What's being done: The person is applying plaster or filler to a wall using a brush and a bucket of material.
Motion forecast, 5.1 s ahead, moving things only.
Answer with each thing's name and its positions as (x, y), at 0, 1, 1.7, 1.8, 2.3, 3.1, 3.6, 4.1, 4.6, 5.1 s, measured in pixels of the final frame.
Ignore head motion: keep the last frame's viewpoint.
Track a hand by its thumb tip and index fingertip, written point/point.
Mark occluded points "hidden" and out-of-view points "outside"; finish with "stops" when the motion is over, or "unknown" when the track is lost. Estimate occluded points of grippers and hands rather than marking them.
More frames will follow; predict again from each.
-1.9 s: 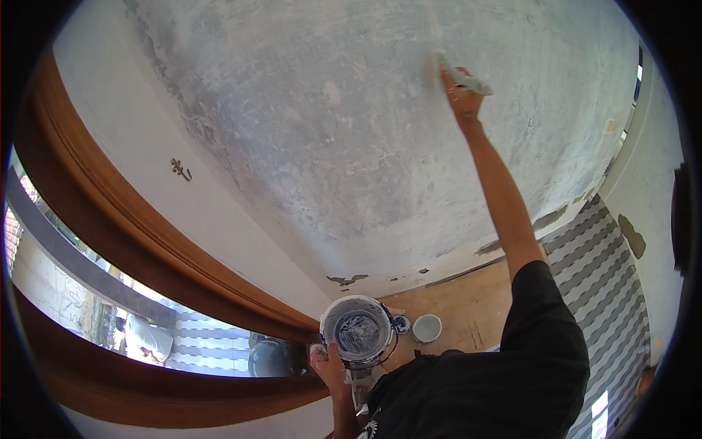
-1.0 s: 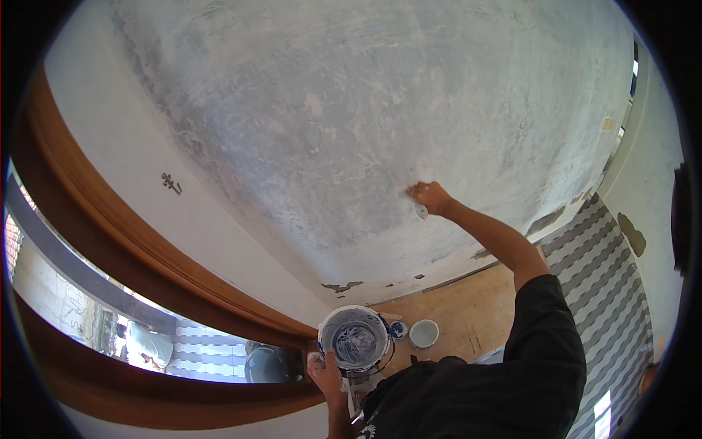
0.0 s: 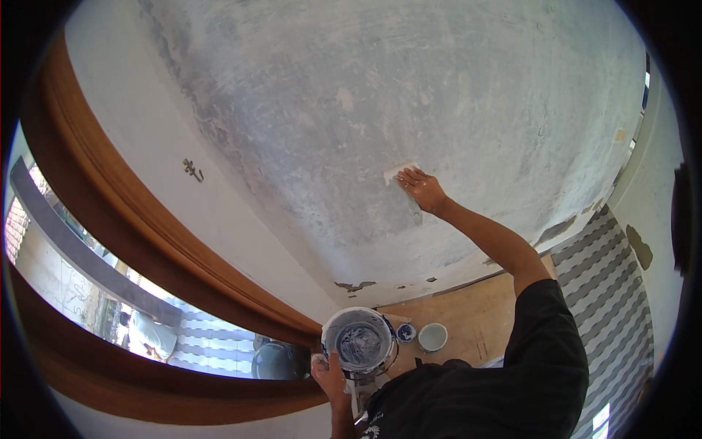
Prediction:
white and blue paint bucket: (358, 340) (336, 355) (335, 358) (331, 359) (331, 366) (331, 371) (350, 364) (352, 358) (327, 369) (319, 354)
wide grey paint brush: (407, 187) (381, 188) (332, 137) (342, 166) (314, 120) (375, 228) (433, 150) (314, 168) (275, 98) (359, 221)
left hand: (333, 354)/(329, 366) (313, 366)/(312, 377) (312, 371)/(312, 381) (310, 373)/(308, 382) (308, 381)/(307, 390) (308, 387)/(307, 394) (326, 378)/(324, 387) (328, 374)/(326, 386) (309, 385)/(309, 397) (298, 370)/(299, 380)
right hand: (410, 189)/(398, 178) (386, 185)/(370, 176) (339, 148)/(323, 136) (349, 178)/(334, 167) (321, 126)/(303, 115) (374, 231)/(372, 225) (425, 162)/(424, 153) (310, 175)/(313, 167) (278, 99)/(265, 92) (353, 213)/(367, 221)

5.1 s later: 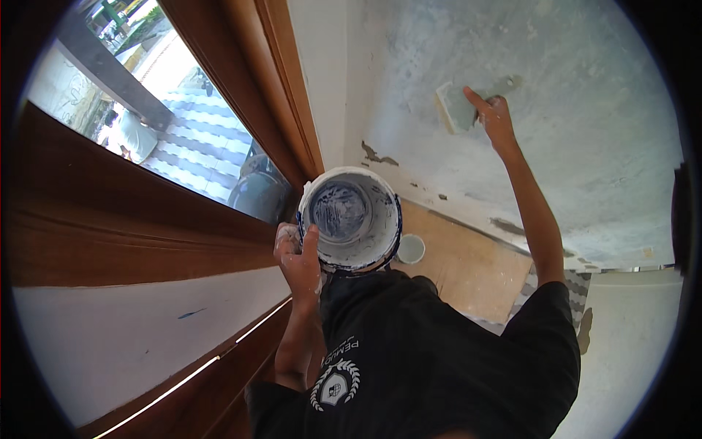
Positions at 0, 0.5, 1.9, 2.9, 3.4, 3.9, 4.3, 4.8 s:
white and blue paint bucket: (348, 217) (392, 225) (424, 229) (426, 234) (422, 228) (414, 228) (411, 231) (394, 214)
wide grey paint brush: (467, 104) (500, 221) hidden (407, 218) (393, 226) (393, 226) (391, 219) (428, 208)
left hand: (312, 226)/(306, 239) (373, 232)/(362, 243) (410, 222)/(398, 226) (409, 226)/(393, 231) (408, 219)/(390, 224) (401, 217)/(384, 224) (392, 218)/(378, 226) (368, 204)/(357, 219)
right hand: (469, 93)/(472, 110) (515, 218)/(504, 213) (405, 231)/(403, 225) (410, 234)/(412, 220) (407, 230)/(399, 219) (404, 231)/(401, 225) (392, 232)/(394, 224) (448, 204)/(443, 205)

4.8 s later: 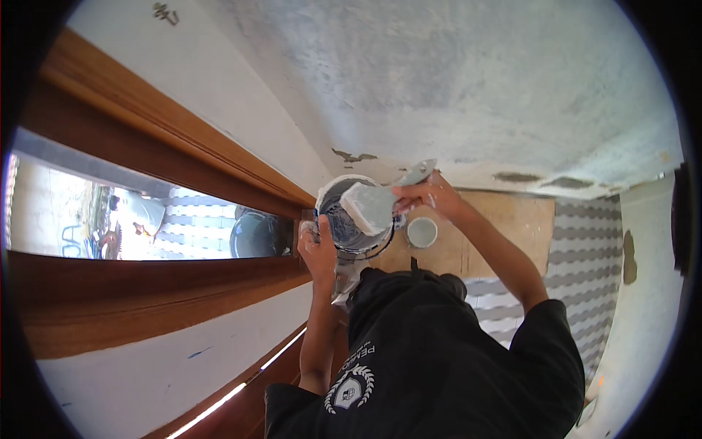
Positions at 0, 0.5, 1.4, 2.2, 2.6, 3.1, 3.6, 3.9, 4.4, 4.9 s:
white and blue paint bucket: (353, 216) (337, 196) (321, 211) (315, 218) (316, 218) (311, 223) (310, 222) (311, 223) (311, 229) (311, 234)
wide grey paint brush: (380, 201) (378, 173) outside outside outside outside outside hidden outside outside
left hand: (322, 217)/(321, 232) (307, 200)/(305, 218) (295, 213)/(296, 228) (291, 220)/(293, 234) (292, 221)/(296, 231) (286, 226)/(290, 240) stops
right hand: (399, 189)/(398, 191) (396, 159)/(389, 162) outside outside outside outside outside unknown

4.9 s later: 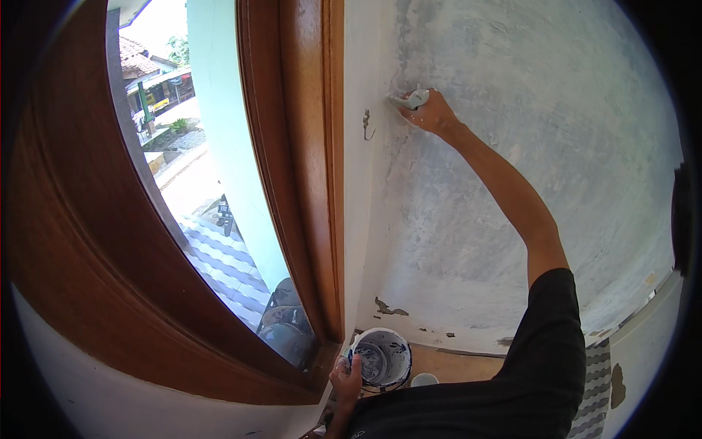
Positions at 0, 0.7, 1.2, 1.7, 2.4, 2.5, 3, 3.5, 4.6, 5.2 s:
white and blue paint bucket: (381, 359) (375, 357) (370, 357) (370, 356) (373, 355) (374, 356) (394, 355) (455, 370) (494, 381) (491, 369)
wide grey paint brush: (408, 102) (412, 108) (411, 17) (421, 48) (421, 54) (421, 73) (482, 220) (483, 364) (511, 378) (537, 383)
left hand: (357, 356)/(351, 369) (351, 355)/(346, 366) (349, 356)/(343, 368) (348, 354)/(343, 366) (351, 355)/(345, 367) (350, 356)/(344, 366) (367, 352)/(359, 365) (433, 356)/(428, 364) (482, 376)/(470, 383) (484, 365)/(466, 376)
right hand: (404, 106)/(408, 101) (405, 110)/(407, 104) (416, 29)/(419, 26) (433, 50)/(416, 39) (429, 52)/(418, 41) (430, 73)/(422, 64) (468, 235)/(472, 223) (493, 359)/(480, 356) (518, 376)/(509, 369) (545, 385)/(538, 386)

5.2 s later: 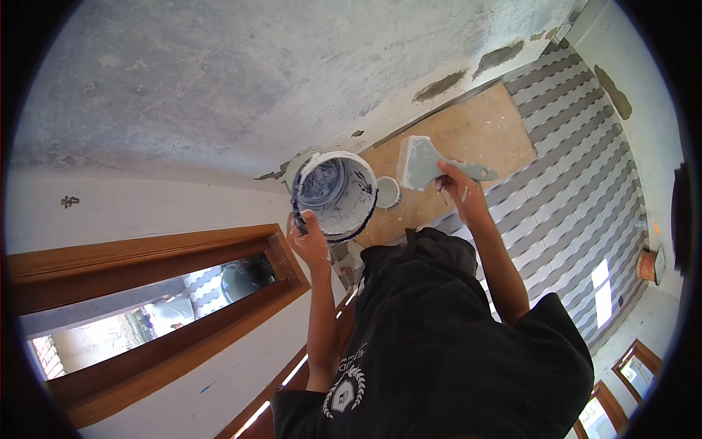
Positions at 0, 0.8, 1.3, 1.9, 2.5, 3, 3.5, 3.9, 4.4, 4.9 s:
white and blue paint bucket: (332, 195) (367, 195) (371, 184) (369, 188) (343, 186) (333, 181) (288, 196) (255, 213) (252, 214) (248, 224)
wide grey paint brush: (431, 165) (371, 191) (360, 181) (354, 179) (364, 176) (370, 150) (301, 144) (122, 66) hidden hidden
left hand: (304, 209)/(309, 225) (349, 199)/(342, 204) (353, 185)/(350, 194) (348, 189)/(345, 194) (318, 195)/(329, 209) (304, 194)/(315, 220) (257, 214)/(276, 232) (234, 236)/(255, 247) (235, 232)/(252, 241) (231, 239)/(250, 248)
right hand: (447, 162)/(439, 167) (384, 204)/(374, 199) (377, 196)/(369, 185) (352, 193)/(363, 183) (377, 168)/(377, 175) (402, 144)/(390, 143) (328, 122)/(321, 118) (122, 55)/(132, 48) unknown

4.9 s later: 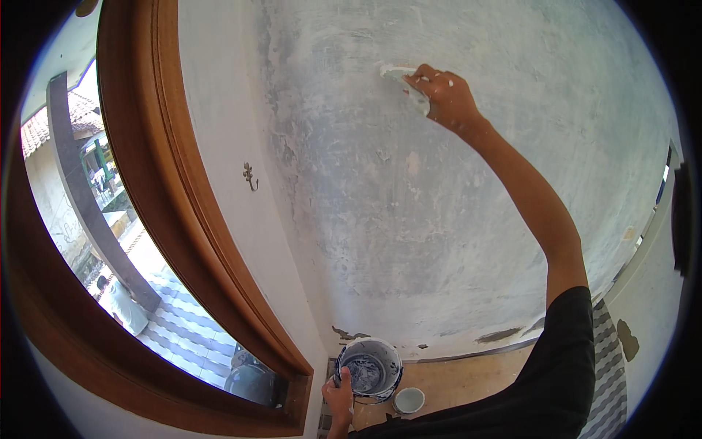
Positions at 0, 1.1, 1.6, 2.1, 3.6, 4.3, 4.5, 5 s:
white and blue paint bucket: (367, 368) (346, 378) (352, 371) (346, 368) (340, 377) (349, 371) (347, 360) (347, 361)
wide grey paint brush: (408, 85) (413, 12) (403, 54) (419, 86) (412, 127) (449, 195) (414, 259) (401, 333)
left hand: (346, 369)/(347, 384) (320, 382)/(327, 393) (325, 374)/(331, 383) (322, 371)/(326, 382) (315, 378)/(322, 387) (322, 372)/(327, 383) (317, 361)/(324, 372) (316, 361)/(321, 378)
right hand: (421, 98)/(410, 79) outside (397, 46)/(411, 37) (405, 72)/(417, 62) (414, 118)/(434, 116) (451, 202)/(454, 198) (432, 269)/(442, 272) (416, 343)/(440, 341)

